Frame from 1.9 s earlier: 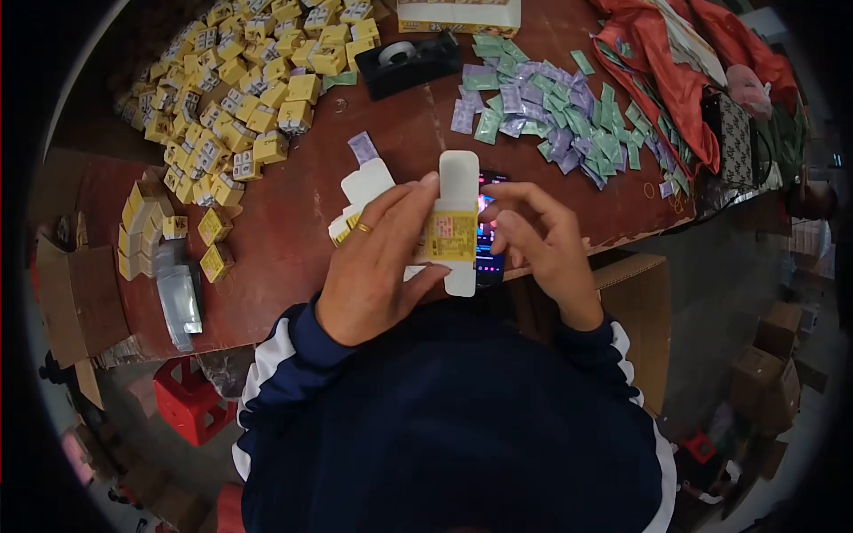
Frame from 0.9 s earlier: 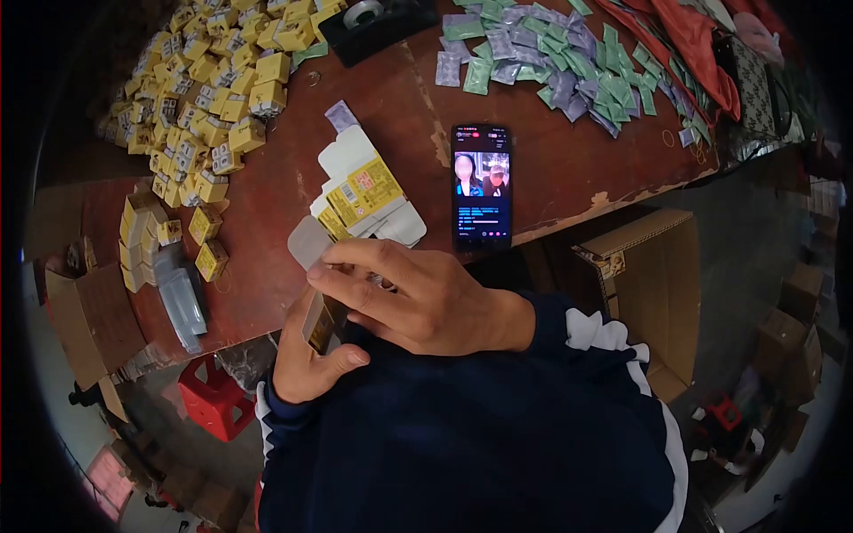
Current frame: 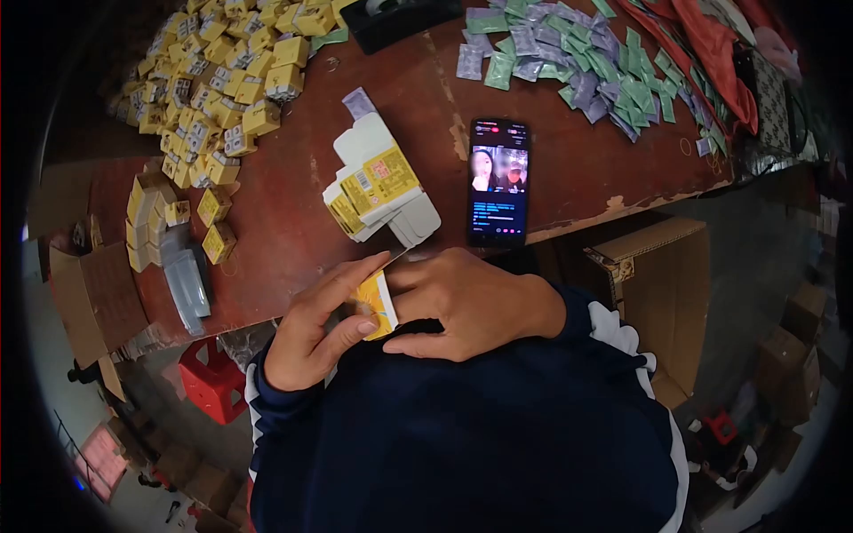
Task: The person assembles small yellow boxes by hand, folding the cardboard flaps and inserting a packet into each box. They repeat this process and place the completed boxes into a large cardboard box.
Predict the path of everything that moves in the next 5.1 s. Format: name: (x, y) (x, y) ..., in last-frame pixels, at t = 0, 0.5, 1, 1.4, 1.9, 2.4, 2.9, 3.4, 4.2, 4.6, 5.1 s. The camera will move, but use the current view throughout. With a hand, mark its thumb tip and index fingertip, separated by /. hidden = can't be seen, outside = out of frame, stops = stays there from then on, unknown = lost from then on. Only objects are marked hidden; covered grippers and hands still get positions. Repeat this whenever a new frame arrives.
small yellow cardboard box: (377, 304) (381, 266) (391, 249) (379, 246) (391, 263) (398, 287) (401, 278) (396, 267) (399, 264) (395, 273) (371, 315)
left hand: (384, 333)/(379, 255) (356, 277)/(357, 260) (398, 293)/(372, 221) (382, 281)/(306, 201) (394, 294)/(374, 234) (386, 293)/(389, 262) (381, 282)/(362, 239) (391, 286)/(366, 228) (384, 277)/(382, 254) (408, 299)/(355, 174) (322, 265)/(341, 231)
right hand: (402, 356)/(380, 330) (418, 299)/(410, 238) (401, 283)/(377, 205) (395, 286)/(372, 214) (395, 280)/(379, 218) (400, 270)/(387, 248) (396, 278)/(378, 256) (392, 262)/(383, 248) (404, 266)/(395, 251) (424, 293)/(378, 255) (412, 338)/(397, 317)

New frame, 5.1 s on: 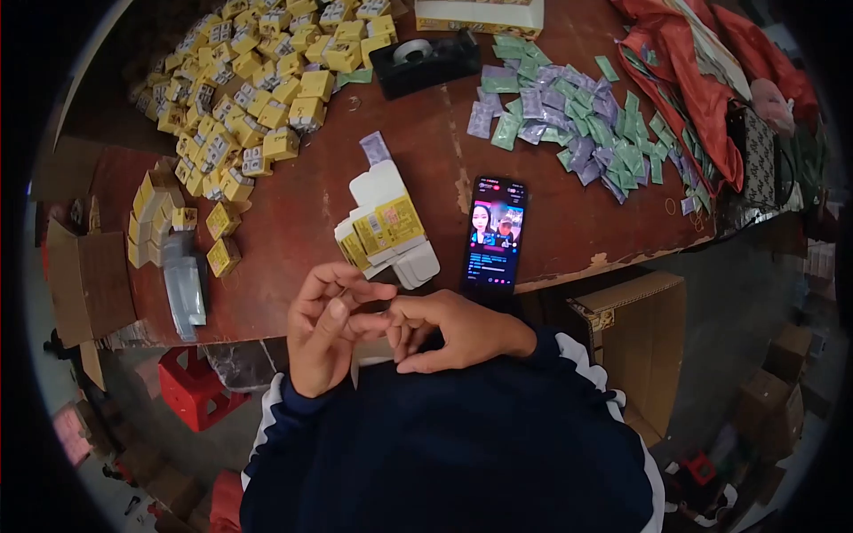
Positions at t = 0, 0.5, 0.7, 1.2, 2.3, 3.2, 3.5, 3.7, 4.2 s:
small yellow cardboard box: (372, 352) (372, 352) (374, 344) (341, 314) (316, 265) (310, 271) (305, 282) (322, 327) (340, 345)
small purple packet: (375, 148) (375, 148) (375, 148) (375, 148) (375, 148) (382, 141) (396, 88) (352, 247) (366, 302)
left hand: (338, 298)/(355, 270) (299, 295)/(333, 281) (298, 302)/(332, 288) (349, 356)/(291, 281) (321, 291)/(295, 237) (316, 292)/(291, 246) (308, 304)/(295, 251) (299, 355)/(321, 278) (318, 380)/(344, 308)
right hand: (408, 370)/(396, 350) (390, 351)/(376, 325) (379, 343)/(368, 324) (361, 301)/(368, 290) (386, 142)/(376, 128) (381, 151)/(377, 139) (399, 119)/(397, 111) (366, 240)/(361, 225) (372, 292)/(366, 279)

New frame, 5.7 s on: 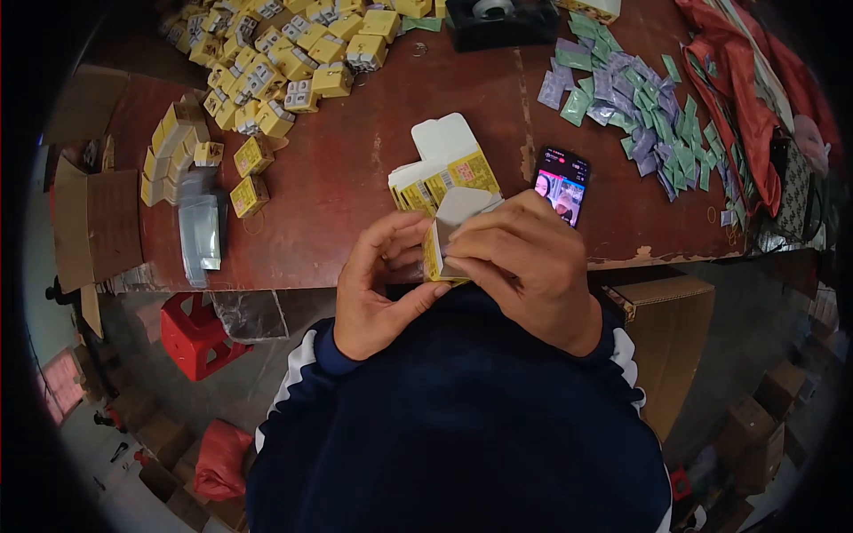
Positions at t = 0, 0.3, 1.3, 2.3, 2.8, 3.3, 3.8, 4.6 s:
small yellow cardboard box: (446, 251) (456, 256) (459, 259) (467, 241) (460, 240) (459, 264) (463, 256) (466, 264)
left hand: (445, 291)/(415, 211) (443, 294)/(424, 229) (461, 296)/(438, 244) (462, 268)/(442, 257) (459, 288)/(444, 240) (464, 296)/(449, 253) (458, 286)/(442, 242) (459, 279)/(453, 237)
right hand: (459, 256)/(465, 247) (467, 305)/(464, 220) (479, 299)/(475, 235) (461, 243)/(452, 216) (495, 281)/(498, 207) (464, 281)/(467, 245) (463, 285)/(476, 254) (469, 259)/(476, 248)

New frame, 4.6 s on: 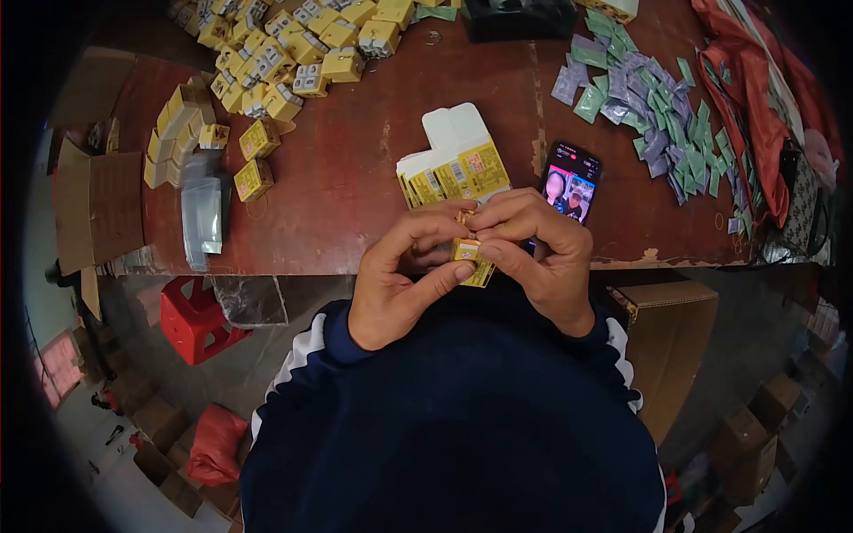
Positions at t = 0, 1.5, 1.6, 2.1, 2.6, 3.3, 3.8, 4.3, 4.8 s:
small yellow cardboard box: (472, 257) (281, 165) stops
small yellow cardboard box: (469, 172) (465, 180) (468, 178) (441, 214) (428, 253) (415, 278) (431, 253) (469, 237) (463, 264)
left hand: (466, 271)/(462, 228) (432, 199)/(393, 142) (430, 193)/(393, 140) (413, 243)/(406, 241) (395, 266)/(398, 258) (415, 312)/(425, 244) (449, 298)/(437, 226) (470, 286)/(439, 199) (462, 283)/(465, 249)
right hand: (477, 252)/(485, 240) (486, 176)/(503, 169) (501, 164)/(512, 165) (475, 229)/(490, 179) (462, 262)/(474, 236) (442, 309)/(437, 290) (455, 306)/(453, 261) (474, 287)/(474, 188) (469, 268)/(455, 224)

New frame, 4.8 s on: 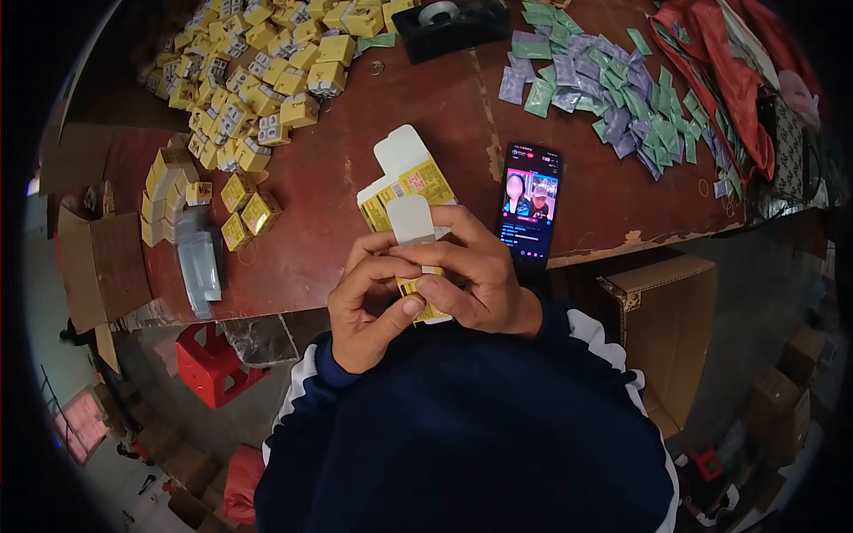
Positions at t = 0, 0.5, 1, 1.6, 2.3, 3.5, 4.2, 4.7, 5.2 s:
left hand: (419, 301)/(416, 269) (411, 296)/(401, 270) (404, 287)/(377, 244) (420, 294)/(389, 220) (411, 285)/(402, 249) (408, 296)/(411, 243) (394, 270)/(401, 213) (432, 310)/(413, 241) (426, 304)/(412, 243)
right hand: (419, 286)/(405, 246) (419, 276)/(401, 255) (409, 286)/(394, 257) (419, 263)/(408, 247) (419, 262)/(410, 247) (450, 311)/(445, 289) (446, 303)/(431, 229) (451, 279)/(432, 239) (455, 275)/(442, 260)

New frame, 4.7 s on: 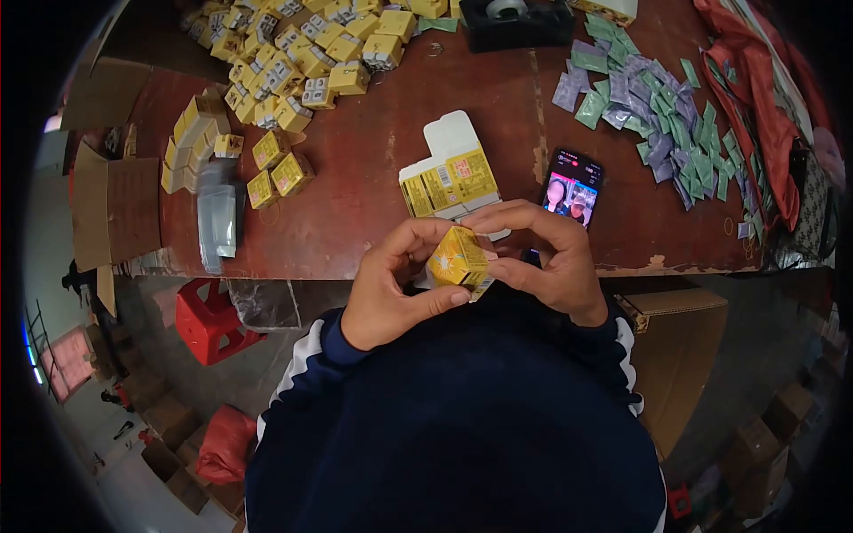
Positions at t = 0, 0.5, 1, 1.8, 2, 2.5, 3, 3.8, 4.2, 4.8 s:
small yellow cardboard box: (458, 263) (452, 262) (453, 264) (472, 256) (456, 252) (426, 261) (420, 262) (423, 261) (461, 222) (538, 254)
left hand: (467, 299)/(457, 226) (458, 292)/(454, 228) (460, 293)/(454, 230) (475, 320)/(467, 221) (441, 275)/(447, 225) (434, 260)/(417, 231) (433, 255)/(410, 229) (432, 259)/(419, 235) (373, 267)/(380, 231) (524, 192)/(555, 206)
right hand: (490, 271)/(478, 227) (493, 268)/(484, 250) (494, 268)/(481, 239) (494, 257)/(498, 229) (480, 263)/(489, 235) (450, 277)/(463, 260) (445, 277)/(453, 257) (450, 274)/(456, 255) (501, 244)/(510, 208) (588, 357)/(612, 357)

